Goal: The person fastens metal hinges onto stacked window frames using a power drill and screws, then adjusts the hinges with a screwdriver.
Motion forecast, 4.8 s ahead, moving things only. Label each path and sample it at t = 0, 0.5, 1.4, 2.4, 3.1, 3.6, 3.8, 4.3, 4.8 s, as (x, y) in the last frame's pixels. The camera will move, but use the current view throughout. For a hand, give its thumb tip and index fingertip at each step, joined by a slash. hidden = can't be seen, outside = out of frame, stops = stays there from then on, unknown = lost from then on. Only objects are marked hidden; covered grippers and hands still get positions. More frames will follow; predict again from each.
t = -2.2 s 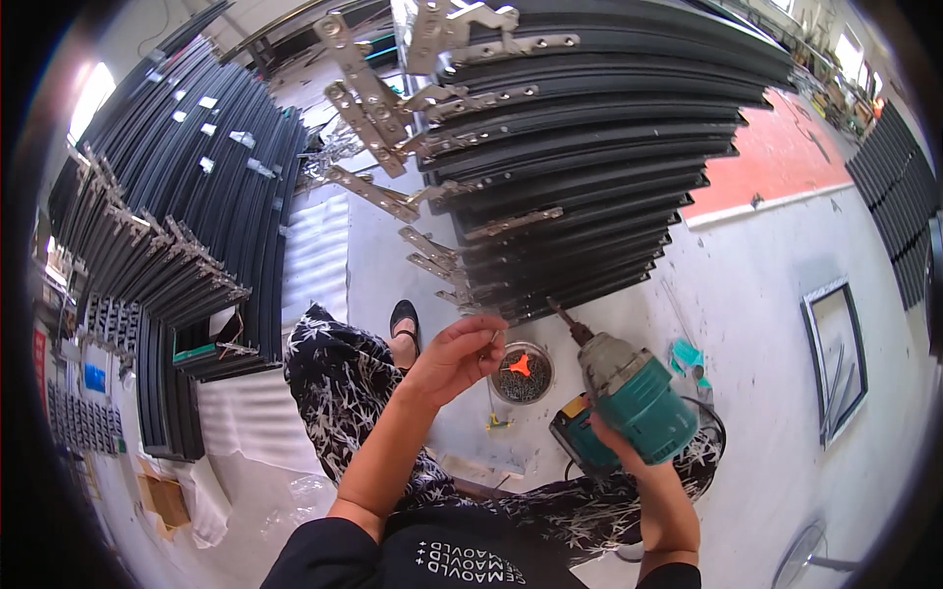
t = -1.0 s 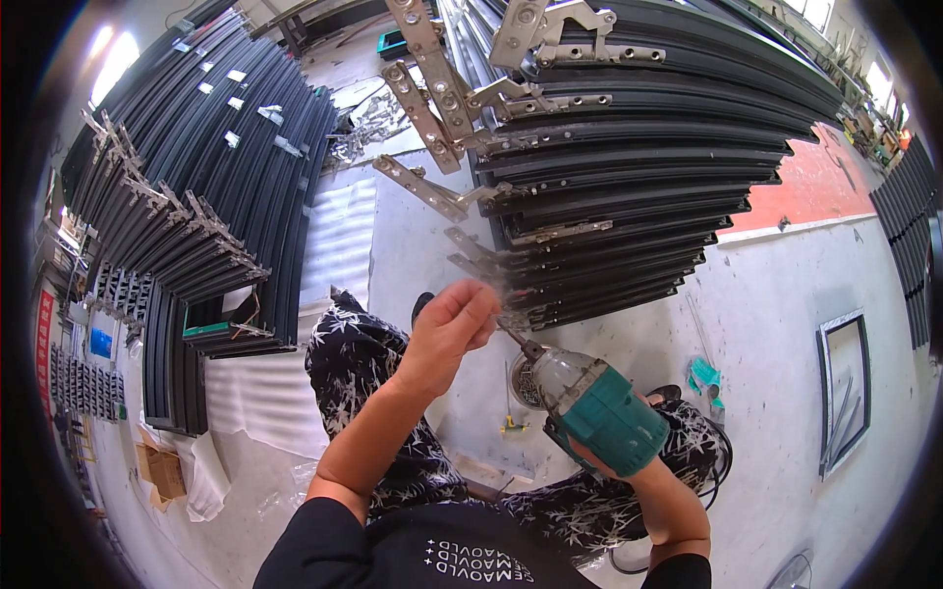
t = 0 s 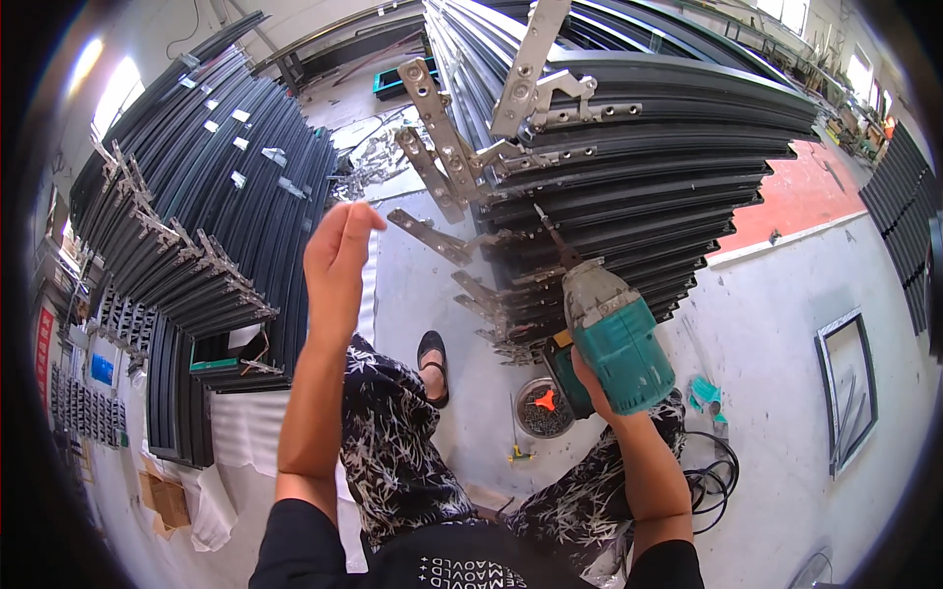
teal cordless drill: (610, 339) (616, 293) (591, 282) (603, 300) (607, 289) (599, 290) (601, 287) (595, 278) (616, 285)
silver metal hinge: (442, 133) (442, 133) (453, 133) (467, 137) (463, 137) (456, 137) (454, 134) (450, 135) (444, 141)
left hand: (365, 207)/(383, 227) (463, 155)/(435, 174) (485, 164)/(482, 179) (493, 188)/(485, 187) (490, 204)/(483, 191) (487, 201)/(483, 191) (485, 198)/(482, 190) (479, 201)/(482, 190) (456, 283)/(460, 278)
right hand: (593, 351)/(583, 326) (577, 316)/(581, 290) (559, 309)/(567, 289) (576, 303)/(584, 282) (572, 306)/(584, 284) (573, 302)/(583, 272) (571, 302)/(582, 278) (568, 295)/(576, 275) (573, 309)/(577, 289)

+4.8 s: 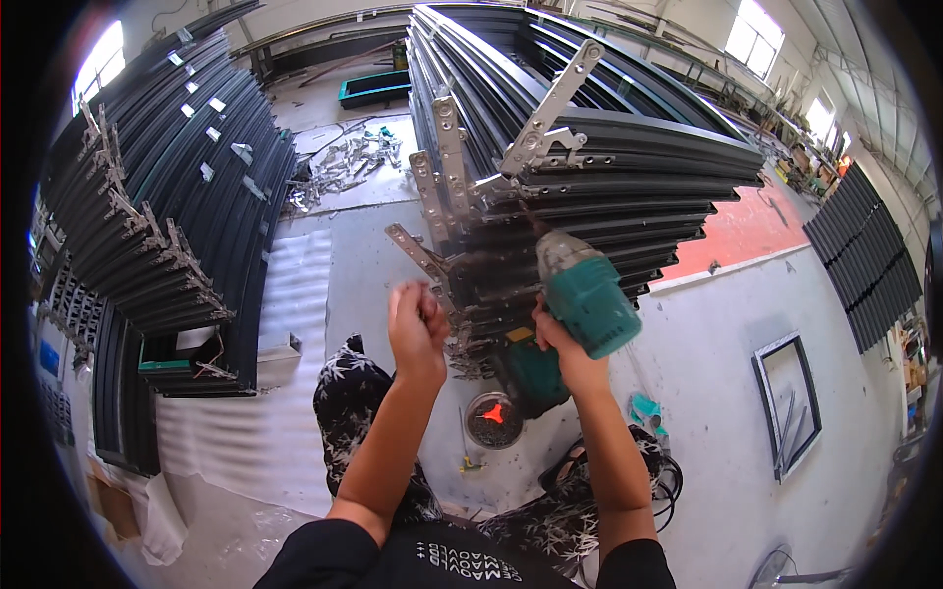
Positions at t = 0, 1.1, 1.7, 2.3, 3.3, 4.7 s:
teal cordless drill: (579, 302) (580, 387) (577, 383) (605, 339) (588, 289) (597, 282)
left hand: (431, 294)/(435, 290) (498, 287)/(510, 290) (494, 275)/(509, 274) (485, 372)/(493, 372) (472, 87)/(457, 81) (439, 142)/(465, 163)
right hand: (541, 322)/(545, 304) (546, 413)/(550, 393) (542, 401)/(548, 378) (567, 355)/(570, 340) (561, 304)/(571, 288) (573, 299)/(580, 283)

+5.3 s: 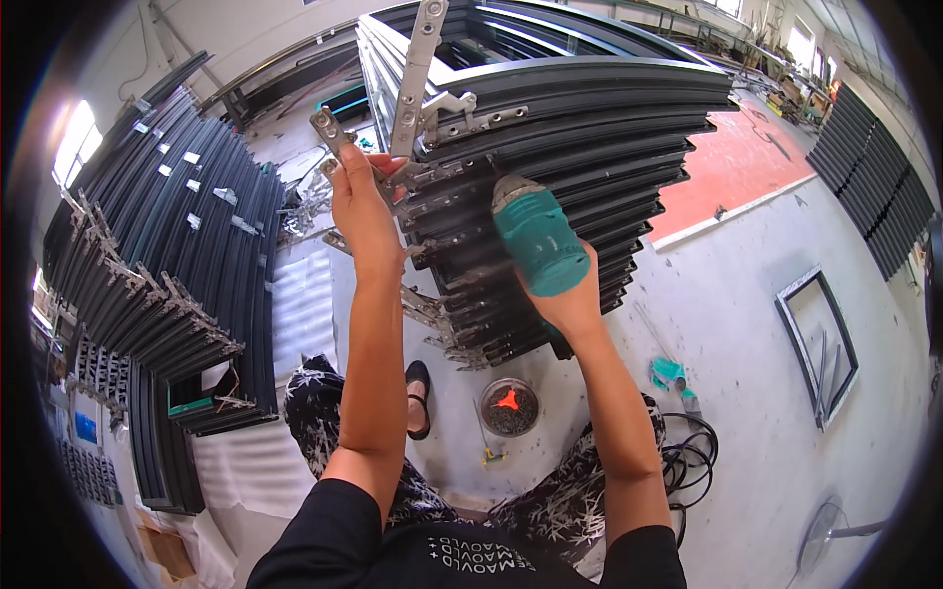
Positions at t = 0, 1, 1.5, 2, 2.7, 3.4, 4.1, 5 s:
teal cordless drill: (538, 239) (663, 418) (689, 430) (690, 433) (614, 400) (590, 417) (586, 427) (580, 435)
left hand: (346, 148)/(381, 159) (485, 407)/(484, 408) (493, 437)/(493, 437) (502, 367)/(504, 366) (487, 365)/(498, 363) (475, 347)/(488, 345) (494, 340)/(499, 337) (512, 339)/(510, 341)
right hand: (522, 256)/(527, 244) (626, 428)/(634, 407) (654, 428)/(660, 415) (649, 439)/(662, 415) (582, 416)/(586, 394) (558, 437)/(558, 416) (567, 433)/(555, 416) (589, 411)/(550, 406)

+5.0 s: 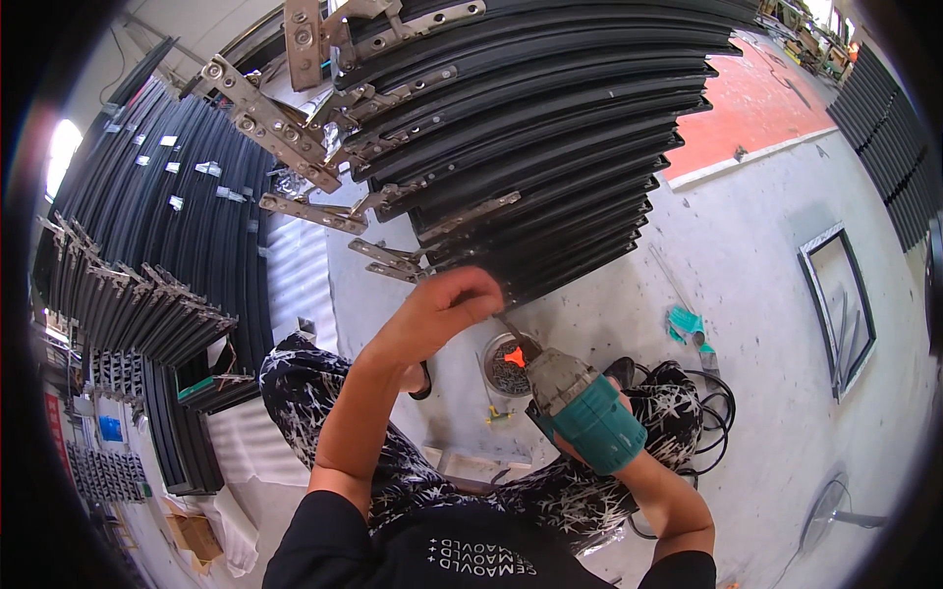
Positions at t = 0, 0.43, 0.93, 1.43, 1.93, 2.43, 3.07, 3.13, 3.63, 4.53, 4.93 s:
teal cordless drill: (584, 412) (599, 372) (559, 201) (524, 167) (531, 164) (493, 166) (484, 148) (481, 148) (484, 151) (478, 139) (581, 186)
silver metal hinge: (306, 41) (306, 41) outside outside outside outside outside outside outside outside outside
left hand: (496, 301)/(495, 303) (376, 250)/(401, 255) outside/(288, 39) (393, 15)/(344, 49) (386, 4)/(340, 52) (381, 0)/(332, 53) outside/(329, 48) outside/(329, 47) outside/(331, 43) (362, 0)/(330, 43) (271, 155)/(295, 172)
right hand: (595, 384)/(549, 376) (558, 385)/(552, 357) (522, 249)/(513, 204) (474, 212)/(486, 171) (490, 220)/(492, 187) (478, 206)/(481, 160) (495, 172)/(527, 111) (491, 167)/(526, 111) (497, 164)/(536, 114) (493, 156)/(522, 96) (518, 231)/(522, 206)

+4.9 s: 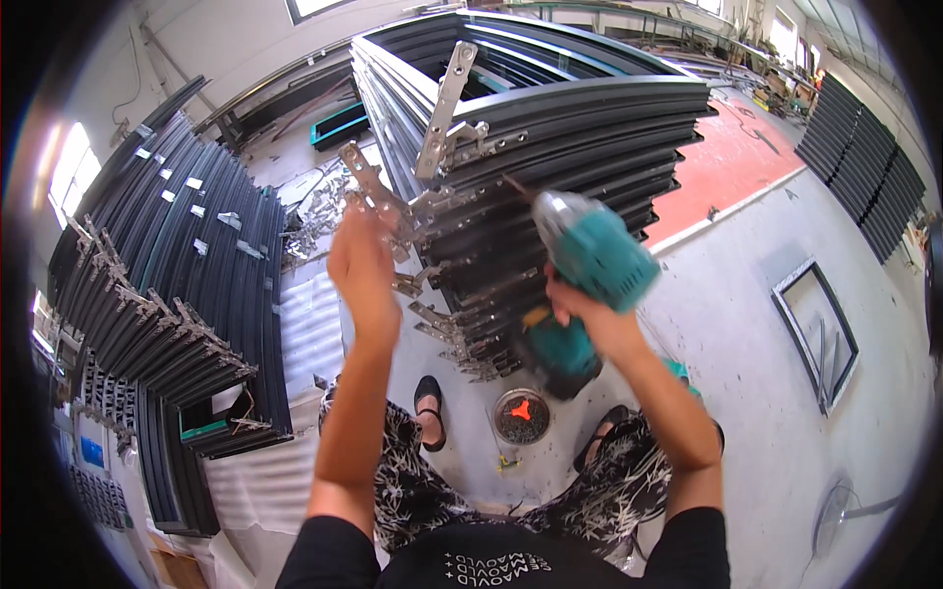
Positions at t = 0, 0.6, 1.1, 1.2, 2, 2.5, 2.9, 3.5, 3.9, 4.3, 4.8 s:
teal cordless drill: (588, 262) (599, 366) (588, 380) (588, 381) (579, 385) (617, 291) (592, 228) (585, 222) (580, 225) (594, 205) (584, 203)
left hand: (364, 227)/(381, 243) (461, 308)/(476, 297) (488, 304)/(505, 294) (483, 314)/(496, 308) (484, 314)/(489, 322) (396, 168)/(410, 188) (466, 15)/(464, 82) (483, 47)/(443, 88) (485, 52)/(439, 89) stops
right hand: (549, 293)/(550, 276) (573, 395)/(571, 373) (565, 412)/(563, 387) (565, 413)/(562, 392) (558, 413)/(554, 395) (581, 320)/(578, 299) (565, 250)/(569, 240) (557, 249)/(563, 228) (551, 253)/(560, 229) (570, 238)/(579, 219) (563, 229)/(572, 222)

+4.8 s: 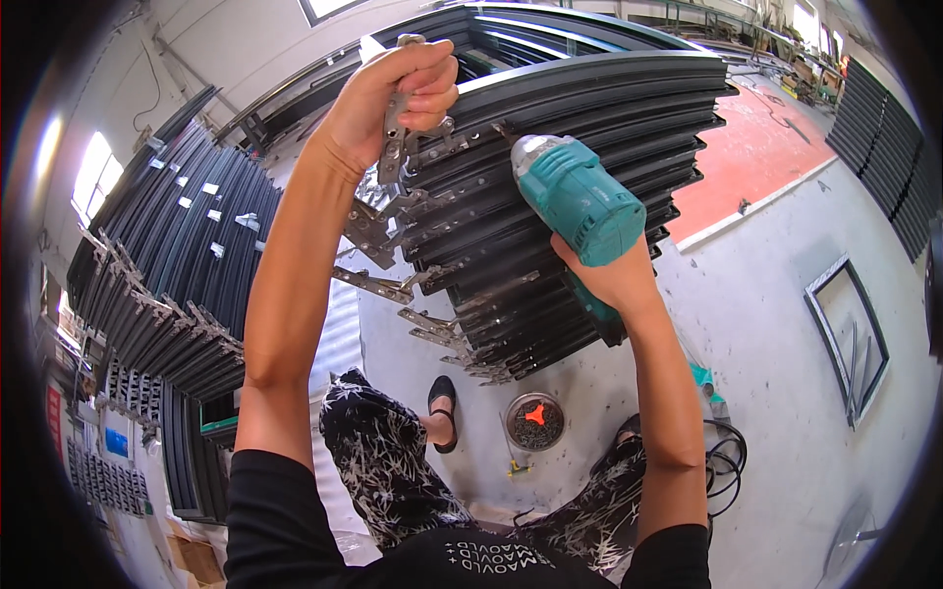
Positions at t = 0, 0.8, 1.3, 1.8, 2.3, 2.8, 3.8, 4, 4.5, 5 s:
teal cordless drill: (579, 203) (644, 382) (591, 426) (579, 441) (594, 423) (571, 432) (578, 438) (631, 462) (659, 473) (666, 476)
silver metal hinge: (396, 118) (401, 112) (401, 112) (450, 153) (471, 143) (471, 143) (471, 143) hidden hidden hidden
round screw container with orange center: (533, 421) (533, 421) (533, 421) (533, 421) (533, 421) (533, 421) (533, 421) (533, 421) (530, 429) (520, 435)
left hand: (442, 47)/(392, 89) (335, 254)/(352, 228) (373, 259)/(393, 254) (517, 139)/(516, 99) (408, 334)/(409, 311) (384, 371)/(383, 344) (465, 406)/(469, 404) (505, 425)/(509, 424) (513, 442)/(514, 446) (505, 454)/(505, 455)
right hand: (555, 234)/(565, 225) (593, 409)/(595, 389) (565, 445)/(568, 429) (555, 461)/(557, 447) (567, 444)/(571, 430) (549, 452)/(553, 440) (556, 462)/(557, 439) (600, 461)/(599, 440) (659, 463)/(640, 452) (651, 464)/(638, 454)

